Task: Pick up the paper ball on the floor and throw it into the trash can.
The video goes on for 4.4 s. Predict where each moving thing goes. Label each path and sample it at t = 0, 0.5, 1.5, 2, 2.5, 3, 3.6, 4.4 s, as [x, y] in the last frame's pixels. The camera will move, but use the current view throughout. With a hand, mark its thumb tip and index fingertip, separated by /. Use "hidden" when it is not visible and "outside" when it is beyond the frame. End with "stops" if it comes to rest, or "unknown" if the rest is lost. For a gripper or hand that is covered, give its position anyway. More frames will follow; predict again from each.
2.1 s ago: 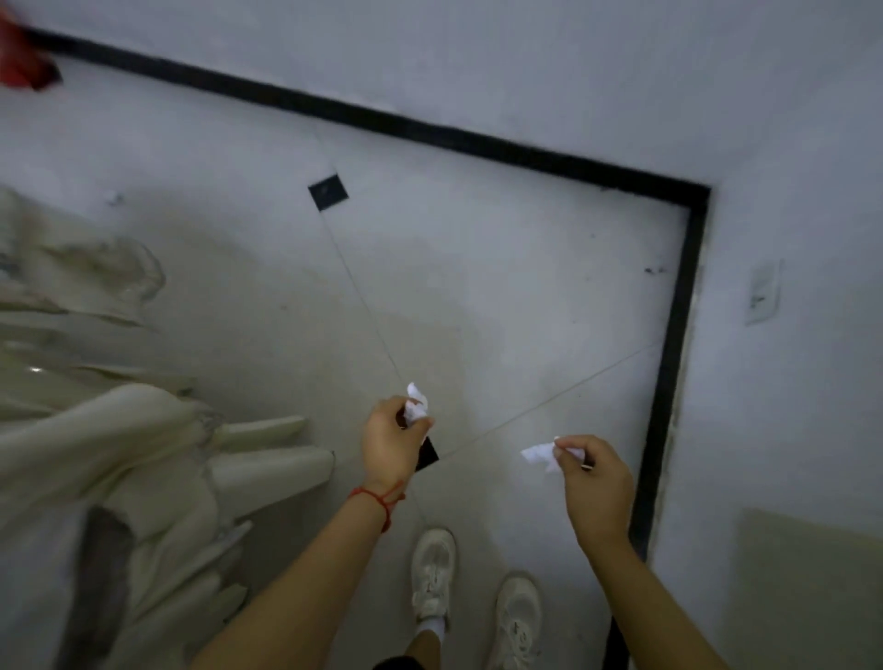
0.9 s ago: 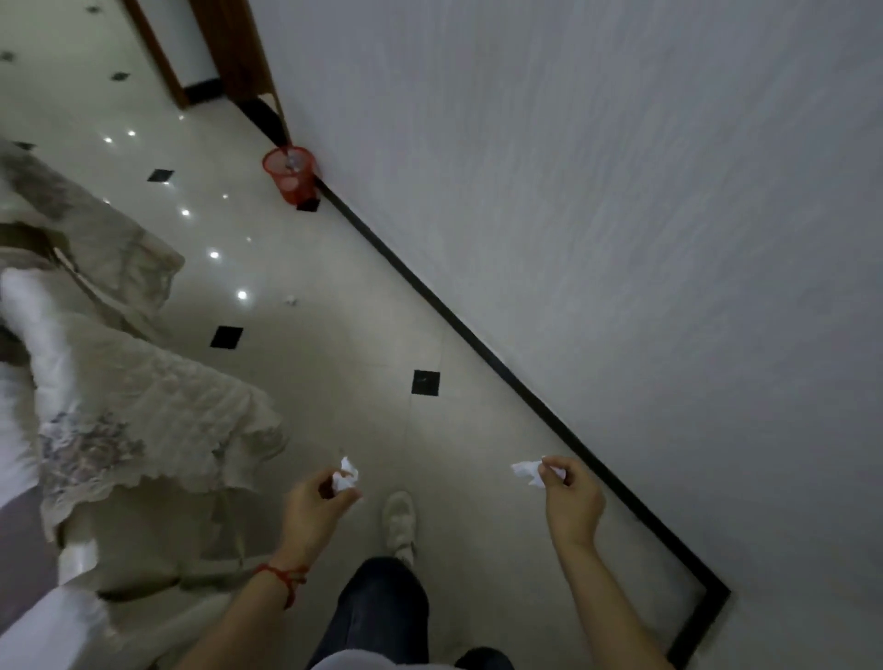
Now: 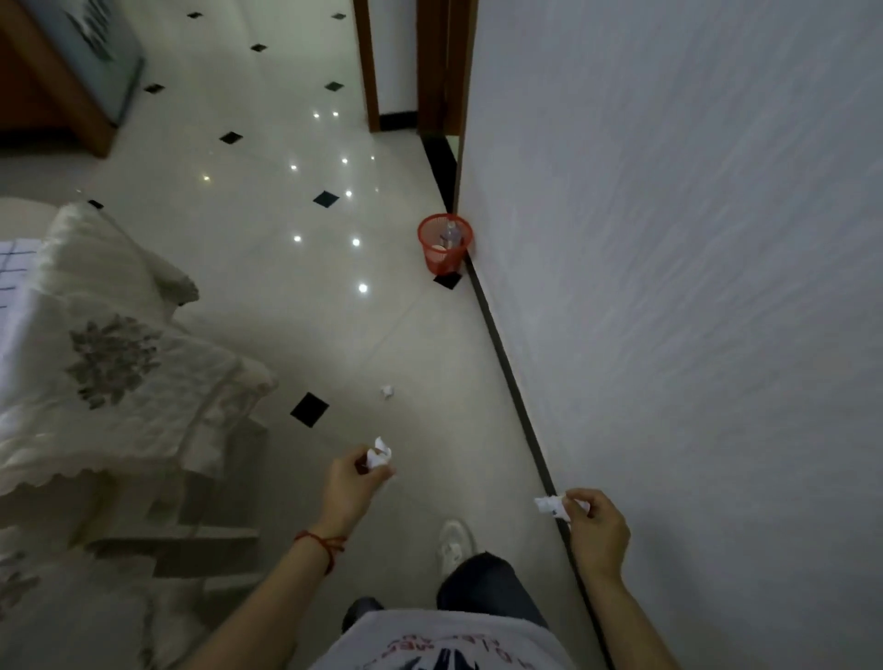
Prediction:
crumpled white paper ball: [378, 453] [341, 344] [368, 175] [412, 208] [437, 244] [432, 235] [432, 235] hidden
elongated crumpled white paper: [555, 507] [485, 284] [447, 119] [453, 170] [453, 217] [456, 200] hidden hidden
left hand: [396, 462]/[383, 474] [354, 313]/[351, 315] [379, 121]/[377, 118] [417, 165]/[414, 159] [437, 208]/[431, 208] [405, 196]/[401, 199] [323, 132]/[319, 141] [177, 131]/[182, 142]
right hand: [568, 500]/[564, 495] [493, 278]/[490, 276] [451, 114]/[450, 115] [458, 167]/[458, 166] [454, 215]/[457, 217] [449, 199]/[452, 202] [397, 128]/[394, 132] [279, 97]/[284, 105]

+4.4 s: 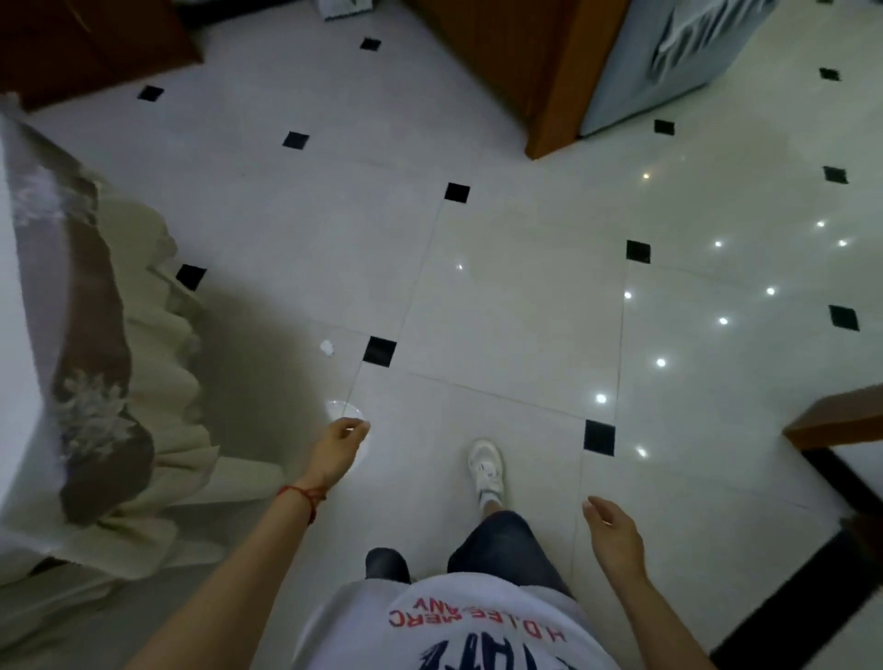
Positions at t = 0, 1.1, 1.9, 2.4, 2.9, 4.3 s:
crumpled white paper ball: [327, 347] [327, 347] [327, 347] [327, 347] [332, 350] [339, 371]
left hand: [365, 425]/[367, 428] [277, 195]/[285, 203] [383, 292]/[388, 293] [384, 355]/[388, 355] [402, 380]/[407, 382] [460, 409]/[458, 416]
right hand: [585, 506]/[589, 501] [437, 168]/[440, 176] [286, 210]/[288, 218] [319, 322]/[317, 325] [336, 348]/[329, 351] [335, 365]/[342, 361]

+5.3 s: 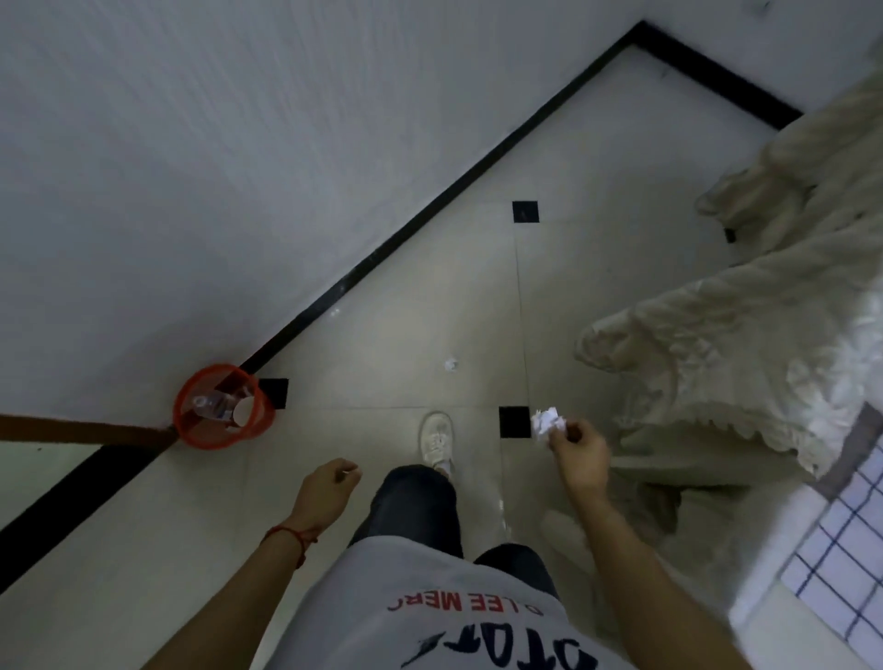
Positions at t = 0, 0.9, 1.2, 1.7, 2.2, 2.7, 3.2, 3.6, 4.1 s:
crumpled white paper ball: [548, 423] [507, 357] [497, 369] [488, 365] [480, 305] [431, 238] [325, 314] [192, 361] [186, 396]
small crumpled white paper ball: [451, 363] [451, 363] [451, 363] [451, 370] [419, 308] [381, 250] [269, 362] [139, 411] [174, 414]
left hand: [356, 470]/[357, 467] [438, 352]/[432, 356] [445, 366]/[439, 358] [447, 368]/[446, 369] [424, 307]/[421, 307] [387, 251]/[384, 247] [277, 362]/[270, 356] [153, 408]/[140, 407] [169, 411]/[173, 423]
right hand: [555, 427]/[552, 440] [513, 355]/[511, 359] [501, 364]/[501, 368] [491, 363]/[490, 363] [483, 306]/[481, 301] [432, 243]/[430, 236] [330, 320]/[323, 314] [197, 360]/[194, 361] [192, 382]/[205, 384]

